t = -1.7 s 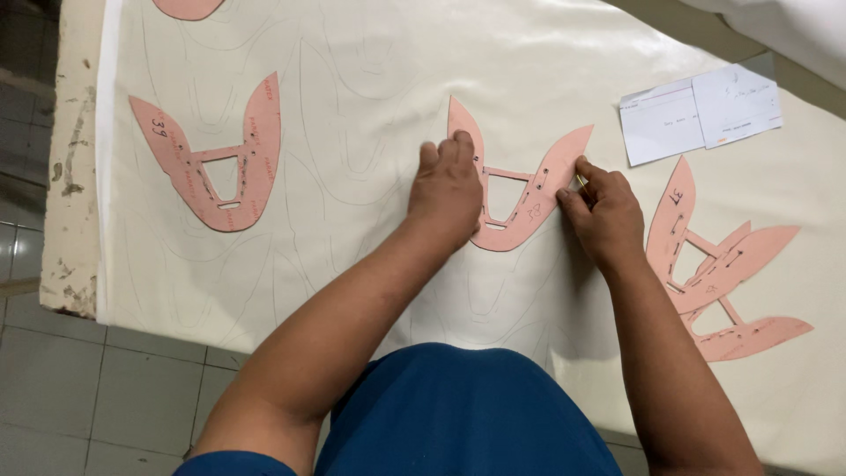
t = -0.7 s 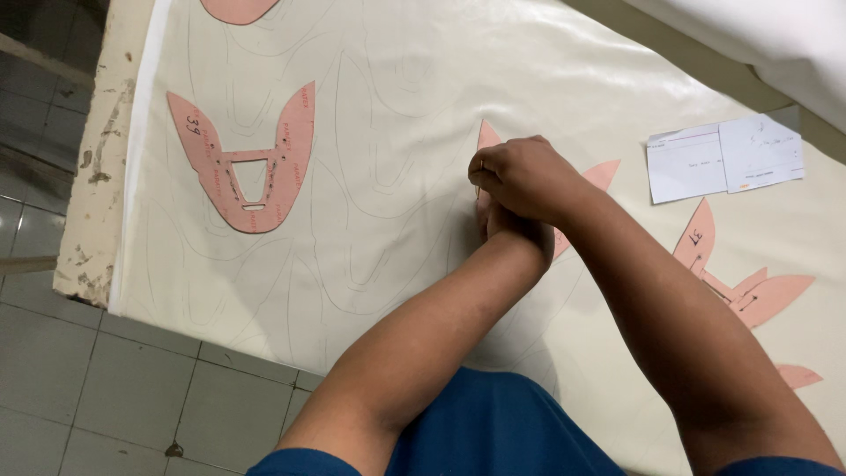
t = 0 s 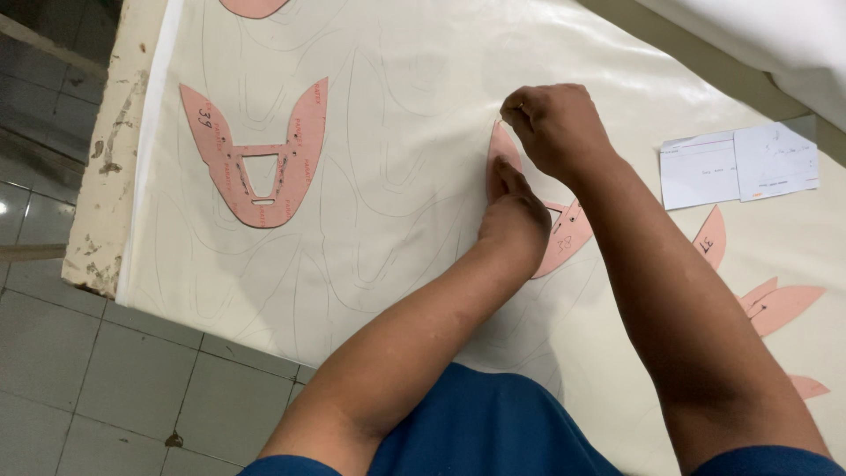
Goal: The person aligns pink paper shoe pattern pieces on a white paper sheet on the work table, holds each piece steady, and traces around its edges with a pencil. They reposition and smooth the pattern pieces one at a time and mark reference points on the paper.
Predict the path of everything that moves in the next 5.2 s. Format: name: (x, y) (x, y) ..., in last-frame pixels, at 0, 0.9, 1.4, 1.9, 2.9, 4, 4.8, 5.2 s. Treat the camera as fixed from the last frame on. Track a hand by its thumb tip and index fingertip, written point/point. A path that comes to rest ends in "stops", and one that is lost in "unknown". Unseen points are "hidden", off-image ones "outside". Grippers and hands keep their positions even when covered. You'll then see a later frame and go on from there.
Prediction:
pink shoe pattern piece marked 38: (553, 222) (534, 215) stops
thin yellow pencil: (504, 116) (537, 200) (543, 200) (527, 241) (587, 207) (625, 206) hidden hidden
left hand: (524, 220)/(496, 166) (496, 235)/(497, 202) (493, 242)/(500, 195) (493, 231)/(499, 186) (506, 221)/(547, 198) (501, 224)/(550, 199) (501, 222)/(526, 176) (496, 218)/(506, 186)
right hand: (509, 112)/(509, 114) (541, 196)/(537, 194) (546, 201)/(543, 197) (535, 246)/(535, 241) (582, 207)/(581, 204) (615, 210)/(618, 206) (503, 277)/(501, 265) (554, 256)/(563, 231)

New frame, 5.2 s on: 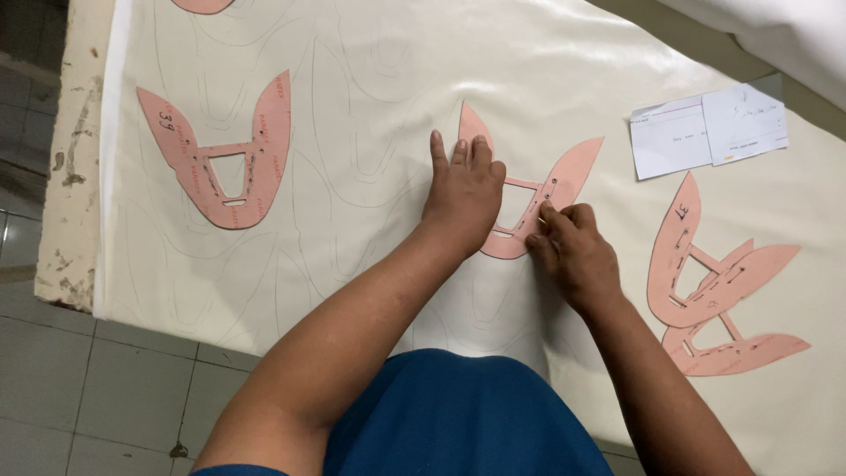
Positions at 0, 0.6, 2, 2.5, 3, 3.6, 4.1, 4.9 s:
thin yellow pencil: hidden hidden (541, 178) (532, 224) (509, 216) (527, 218) (508, 236) (533, 219)
left hand: (476, 203)/(483, 169) (488, 230)/(494, 197) (480, 224)/(485, 217) (482, 229)/(479, 209) (481, 227)/(479, 212) (484, 240)/(479, 212) (477, 226)/(476, 212) (478, 224)/(480, 208)
right hand: (536, 236)/(544, 210) (552, 185)/(546, 169) (554, 159)/(549, 169) (522, 224)/(517, 216) (510, 222)/(507, 215) (516, 218)/(511, 215) (514, 246)/(514, 239) (536, 220)/(536, 217)

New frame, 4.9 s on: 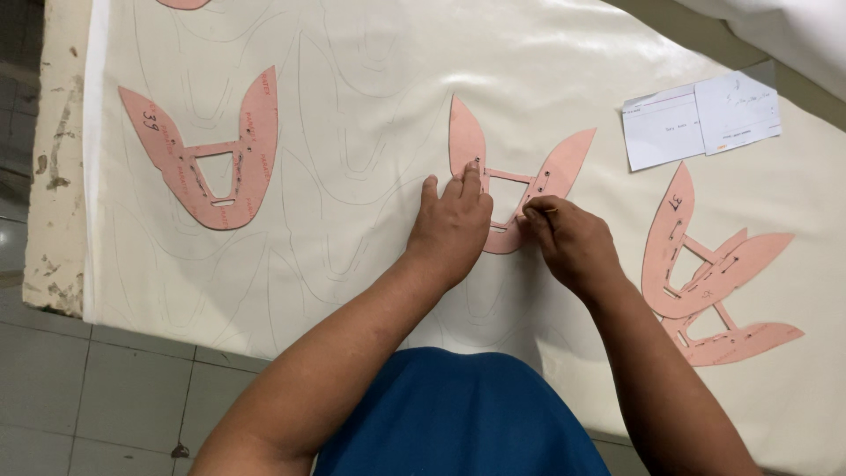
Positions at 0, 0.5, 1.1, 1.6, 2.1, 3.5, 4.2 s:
pink shoe pattern piece marked 38: (508, 190) (508, 191) (507, 191) (506, 191) (506, 191) (507, 196) (502, 218)
thin yellow pencil: (527, 213) (548, 204) (575, 187) (583, 177) (545, 174) (491, 190) (631, 215)
white paper slips joined together: (699, 118) (699, 118) (699, 118) (699, 118) (699, 118) (699, 118) (711, 154)
left hand: (472, 219)/(473, 202) (470, 219)/(472, 207) (468, 221)/(473, 205) (472, 228)/(475, 203) (476, 235)/(477, 200) (465, 226)/(477, 195) (478, 277)/(472, 219)
right hand: (530, 214)/(530, 211) (542, 202)/(539, 201) (567, 184)/(560, 186) (577, 173)/(567, 172) (537, 172)/(530, 166) (490, 189)/(490, 182) (616, 205)/(628, 192)

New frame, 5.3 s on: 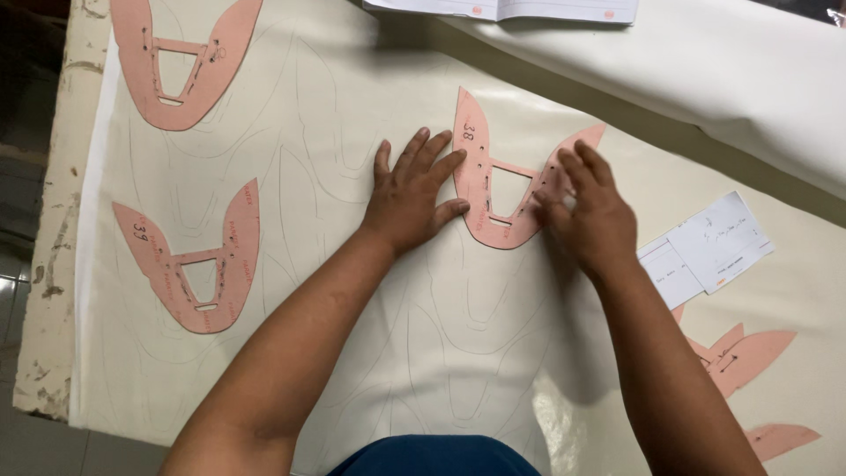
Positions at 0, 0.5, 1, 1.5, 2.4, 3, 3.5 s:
left hand: (466, 207)/(461, 152) (454, 196)/(458, 157) (457, 201)/(455, 154) (453, 199)/(439, 139) (460, 203)/(451, 152) stops
right hand: (540, 199)/(559, 158) (559, 204)/(596, 149) stops

